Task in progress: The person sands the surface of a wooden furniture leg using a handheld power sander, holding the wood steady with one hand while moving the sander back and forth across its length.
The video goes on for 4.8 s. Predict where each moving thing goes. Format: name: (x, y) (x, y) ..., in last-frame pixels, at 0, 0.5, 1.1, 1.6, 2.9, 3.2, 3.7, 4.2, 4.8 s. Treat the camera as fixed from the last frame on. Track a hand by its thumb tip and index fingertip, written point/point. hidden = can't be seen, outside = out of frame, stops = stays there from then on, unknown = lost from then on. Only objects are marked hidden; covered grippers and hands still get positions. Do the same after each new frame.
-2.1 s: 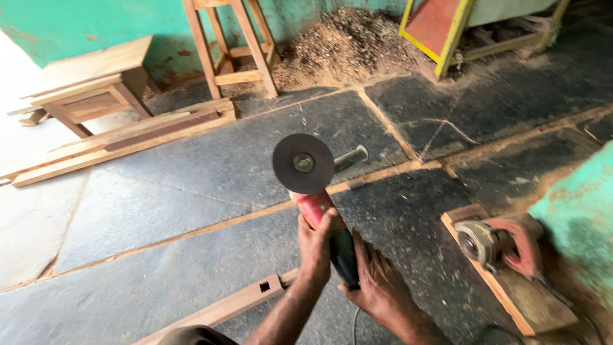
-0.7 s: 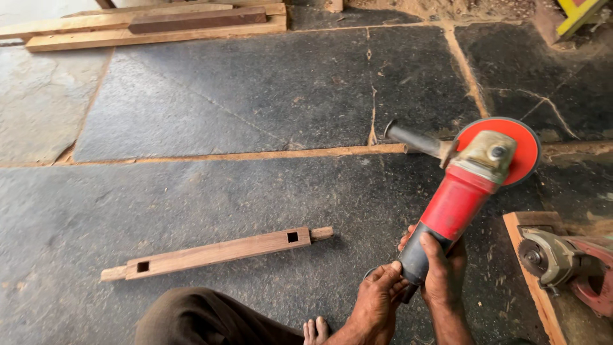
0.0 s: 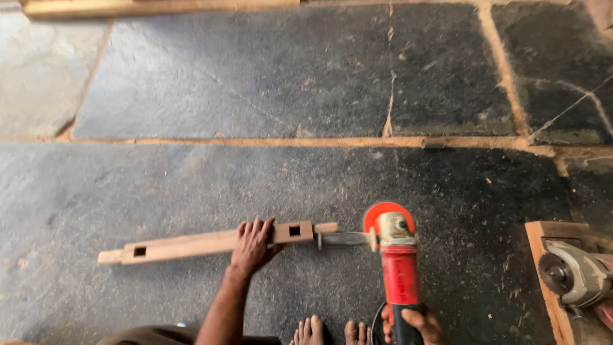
red angle grinder sander: (399, 268) (355, 260) (349, 257) (361, 262) (357, 258) (349, 254) (372, 258) (366, 260) (348, 251)
left hand: (284, 245)/(272, 214) (287, 238)/(269, 220) (287, 237)/(269, 218) (288, 238)/(270, 219) (287, 233)/(270, 217) (287, 233)/(270, 217) (288, 233)/(271, 218) (287, 234)/(270, 217) (288, 239)/(270, 217)
right hand: (407, 312)/(389, 311) (364, 291)/(353, 290) (358, 286)/(352, 283) (368, 292)/(359, 295) (367, 289)/(360, 290) (356, 283)/(351, 280) (379, 291)/(367, 293) (375, 291)/(364, 290) (357, 280)/(348, 287)

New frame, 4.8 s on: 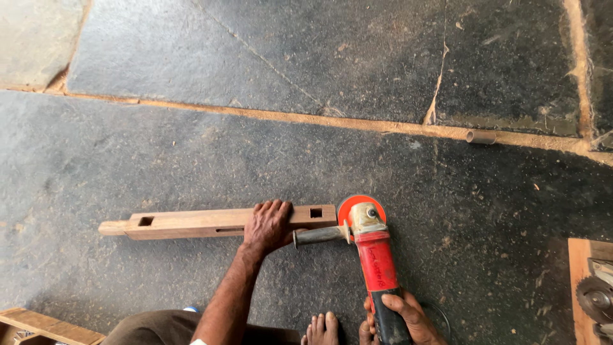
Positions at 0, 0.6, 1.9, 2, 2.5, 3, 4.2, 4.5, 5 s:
red angle grinder sander: (375, 259) (395, 264) (381, 256) (391, 259) (377, 258) (391, 262) (384, 250) (384, 247) (404, 266)
left hand: (306, 232)/(287, 206) (306, 227)/(289, 204) (300, 226)/(291, 200) (301, 226)/(291, 201) (300, 225)/(291, 202) (303, 229)/(289, 203) (293, 223)/(291, 203) (296, 226)/(289, 202) (304, 235)/(287, 208)
right hand: (387, 295)/(371, 295) (406, 301)/(387, 299) (390, 292)/(377, 289) (399, 296)/(385, 292) (387, 293)/(373, 291) (398, 299)/(382, 294) (395, 287)/(380, 289) (401, 282)/(385, 282) (420, 303)/(402, 295)

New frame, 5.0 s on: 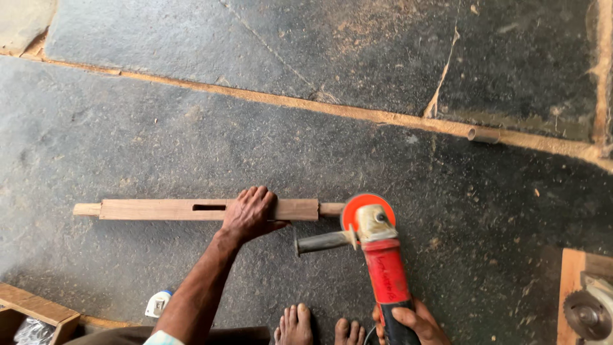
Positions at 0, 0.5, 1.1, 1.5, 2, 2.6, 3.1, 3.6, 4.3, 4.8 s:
red angle grinder sander: (385, 266) (361, 257) (387, 260) (360, 255) (385, 264) (388, 259) (358, 252) (373, 256) (384, 255) (362, 245)
left hand: (285, 226)/(270, 197) (287, 223)/(269, 197) (287, 218)/(268, 196) (288, 218)/(269, 197) (287, 217)/(268, 195) (287, 221)/(270, 197) (288, 214)/(270, 193) (288, 215)/(272, 190) (288, 212)/(277, 186) (278, 218)/(279, 183)
right hand: (396, 307)/(380, 295) (371, 295)/(359, 292) (393, 299)/(379, 286) (369, 291)/(356, 289) (393, 303)/(376, 292) (395, 299)/(378, 289) (365, 290)/(353, 287) (380, 295)/(366, 286) (388, 294)/(375, 288) (370, 282)/(358, 277)

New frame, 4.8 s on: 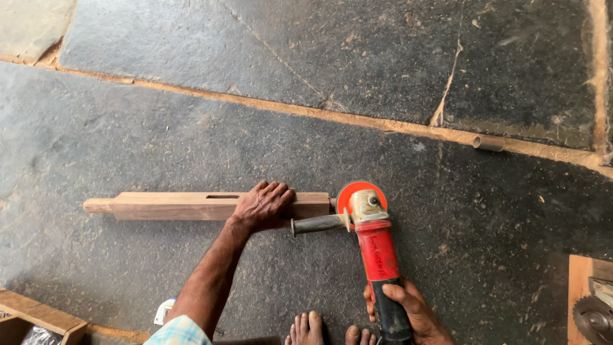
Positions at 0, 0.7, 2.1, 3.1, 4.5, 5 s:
red angle grinder sander: (376, 250) (401, 265) (385, 256) (371, 249) (381, 255) (374, 246)
left hand: (289, 225)/(290, 189) (302, 218)/(287, 188) (293, 210)/(290, 188) (287, 214)/(290, 187) (310, 209)/(292, 180) (311, 206)/(291, 178)
right hand: (386, 286)/(372, 283) (411, 305)/(391, 297) (384, 289)/(370, 289) (379, 284)/(365, 284) (391, 294)/(373, 292) (382, 278)/(367, 275)

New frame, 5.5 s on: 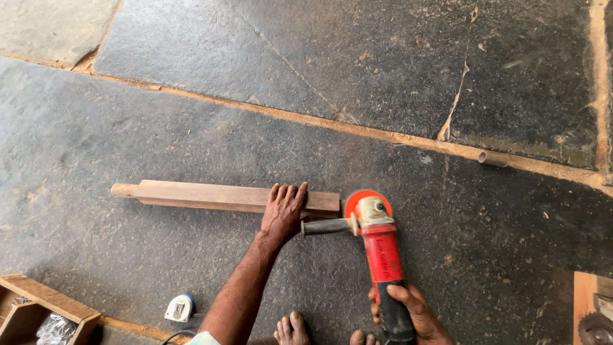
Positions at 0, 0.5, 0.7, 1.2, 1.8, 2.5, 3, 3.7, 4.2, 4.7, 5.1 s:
red angle grinder sander: (382, 253) (394, 254) (383, 251) (395, 256) (382, 249) (385, 251) (399, 259) (384, 258) (395, 264) (383, 256) (394, 259)
right hand: (391, 289)/(377, 286) (404, 291)/(385, 283) (394, 285)/(378, 285) (404, 291)/(386, 285) (393, 283)/(379, 278) (396, 285)/(379, 282) (408, 296)/(387, 293) (394, 295)/(378, 290) (402, 299)/(384, 297) (392, 291)/(378, 283) (401, 296)/(383, 292)

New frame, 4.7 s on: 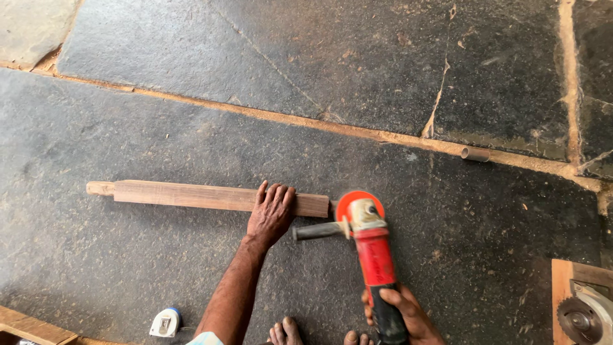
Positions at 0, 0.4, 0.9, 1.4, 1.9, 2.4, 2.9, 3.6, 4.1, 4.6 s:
red angle grinder sander: (374, 257) (385, 259) (368, 254) (395, 267) (377, 254) (374, 248) (383, 250) (379, 249) (375, 243) (384, 254)
left hand: (291, 210)/(291, 188) (295, 213)/(292, 184) (298, 214)/(292, 185) (305, 216)/(292, 184) stops
right hand: (385, 291)/(370, 284) (394, 297)/(375, 292) (378, 288)/(366, 282) (402, 300)/(384, 287) (387, 287)/(371, 278) (383, 280)/(368, 274) (390, 284)/(375, 279) (387, 284)/(371, 284) (383, 276)/(367, 274) (391, 286)/(376, 281)

